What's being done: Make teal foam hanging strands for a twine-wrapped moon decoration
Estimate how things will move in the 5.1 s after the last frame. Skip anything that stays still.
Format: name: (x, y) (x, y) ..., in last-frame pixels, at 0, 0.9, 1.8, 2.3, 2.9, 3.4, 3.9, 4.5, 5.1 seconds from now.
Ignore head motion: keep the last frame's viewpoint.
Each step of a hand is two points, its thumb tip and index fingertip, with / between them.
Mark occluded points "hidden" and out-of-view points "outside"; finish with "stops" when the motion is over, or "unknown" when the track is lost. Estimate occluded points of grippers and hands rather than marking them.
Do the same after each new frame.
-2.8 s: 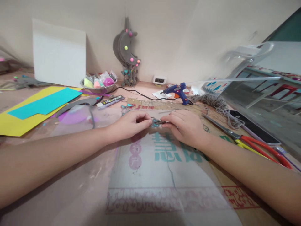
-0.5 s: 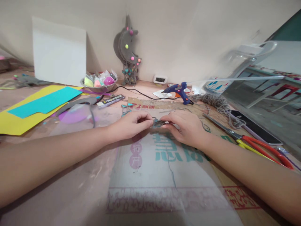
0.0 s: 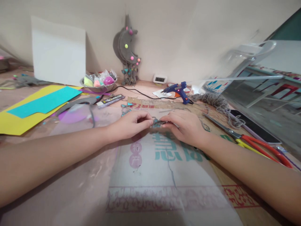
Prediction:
small thread snips: (162, 122) (170, 119) (169, 121) (170, 119) (168, 121) (168, 122) (170, 121) (167, 114) (164, 117)
left hand: (155, 122)/(151, 129) (157, 123)/(153, 129) (155, 122)/(151, 127) (154, 122)/(151, 126) (156, 122)/(156, 121) (156, 122)/(151, 125) (157, 123)/(153, 126) (155, 119)/(148, 123) (154, 119)/(147, 123)
right hand: (163, 123)/(161, 121) (160, 120)/(162, 125) (160, 121)/(161, 125) (161, 120)/(162, 125) (158, 122)/(160, 128) (158, 124)/(159, 126) (160, 122)/(159, 125) (166, 117)/(160, 111) (165, 120)/(160, 114)

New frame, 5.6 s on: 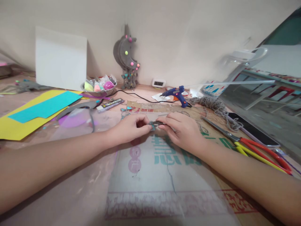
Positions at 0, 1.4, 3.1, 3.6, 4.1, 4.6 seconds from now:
small thread snips: (159, 124) (163, 117) (171, 114) stops
teal heart and flower strand: (152, 126) (158, 126) (126, 133) (136, 113) (150, 116) (148, 131)
left hand: (151, 128)/(147, 131) (156, 124)/(153, 128) (126, 126)/(128, 126) (132, 101)/(133, 104) (144, 121)/(142, 115) (146, 132)/(144, 128)
right hand: (161, 126)/(158, 121) (165, 118)/(159, 111) (158, 122)/(162, 133) (157, 125)/(151, 115) (157, 124)/(153, 129) (157, 120)/(155, 127)

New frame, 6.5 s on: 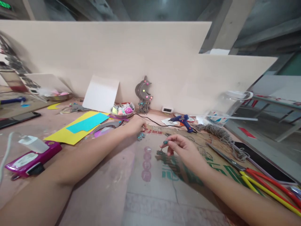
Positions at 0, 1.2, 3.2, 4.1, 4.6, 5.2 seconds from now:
small thread snips: (175, 138) (175, 138) (175, 138) (175, 138) (175, 138) (163, 130)
teal heart and flower strand: (163, 148) (163, 155) hidden (163, 156) stops
teal heart and flower strand: (142, 134) (154, 154) stops
plain twine-wrapped crescent moon: (108, 124) hidden (171, 133) (153, 100) (151, 103) (141, 95)
left hand: (145, 131)/(146, 132) (148, 132)/(149, 133) (161, 136)/(169, 134) (149, 96)/(145, 103) (147, 100)/(144, 106) (140, 91)/(137, 100)
right hand: (166, 142)/(166, 143) (168, 145)/(166, 147) (174, 143)/(172, 129) (181, 137)/(179, 129) (184, 141)/(179, 138) (169, 133)/(168, 136)

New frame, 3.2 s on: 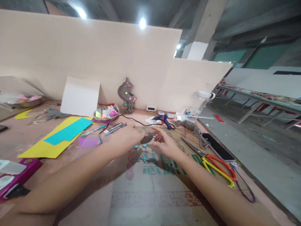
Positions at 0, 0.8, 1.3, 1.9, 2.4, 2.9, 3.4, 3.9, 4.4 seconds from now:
small thread snips: hidden (155, 135) (155, 135) (146, 130) (112, 134) stops
plain twine-wrapped crescent moon: (147, 139) (127, 114) (128, 114) (118, 109) (124, 115) (146, 149) (147, 147) (153, 150) (157, 142)
left hand: (141, 140)/(148, 137) (127, 107)/(125, 111) (126, 109)/(125, 113) (118, 101)/(117, 109) (125, 106)/(123, 113) (146, 139)/(142, 144) (147, 139)/(145, 141) (150, 143)/(150, 139) (155, 152)/(155, 150)
right hand: (152, 144)/(151, 131) (160, 136)/(158, 129) (163, 139)/(159, 136) (150, 134)/(149, 136) (152, 132)/(149, 128) (167, 137)/(165, 133) (177, 134)/(176, 133) (161, 151)/(160, 146) (169, 142)/(166, 140)

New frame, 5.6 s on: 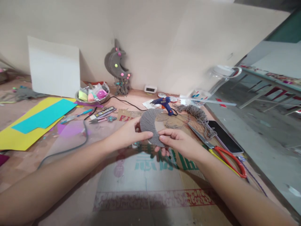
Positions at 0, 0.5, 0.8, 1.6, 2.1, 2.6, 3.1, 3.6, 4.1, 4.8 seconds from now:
small thread snips: (99, 121) (99, 121) (99, 121) (99, 121) (99, 121) (120, 125) (140, 129) (158, 133) (158, 141) (173, 133)
plain twine-wrapped crescent moon: (148, 124) (154, 119) (154, 118) (152, 120) (152, 126) (151, 128) (148, 136) (148, 136) (149, 134) (155, 122)
left hand: (153, 133)/(154, 123) (153, 126)/(148, 137) (152, 136)/(151, 139) (152, 136)/(151, 141) (142, 130)/(143, 133) unknown
right hand: (158, 138)/(153, 140) (163, 134)/(156, 133) (164, 134)/(156, 132) (162, 136)/(155, 136) (156, 136)/(156, 139) (155, 136)/(157, 141) (160, 134)/(159, 128) (160, 138)/(154, 128) (153, 149)/(157, 142) (161, 135)/(162, 139)

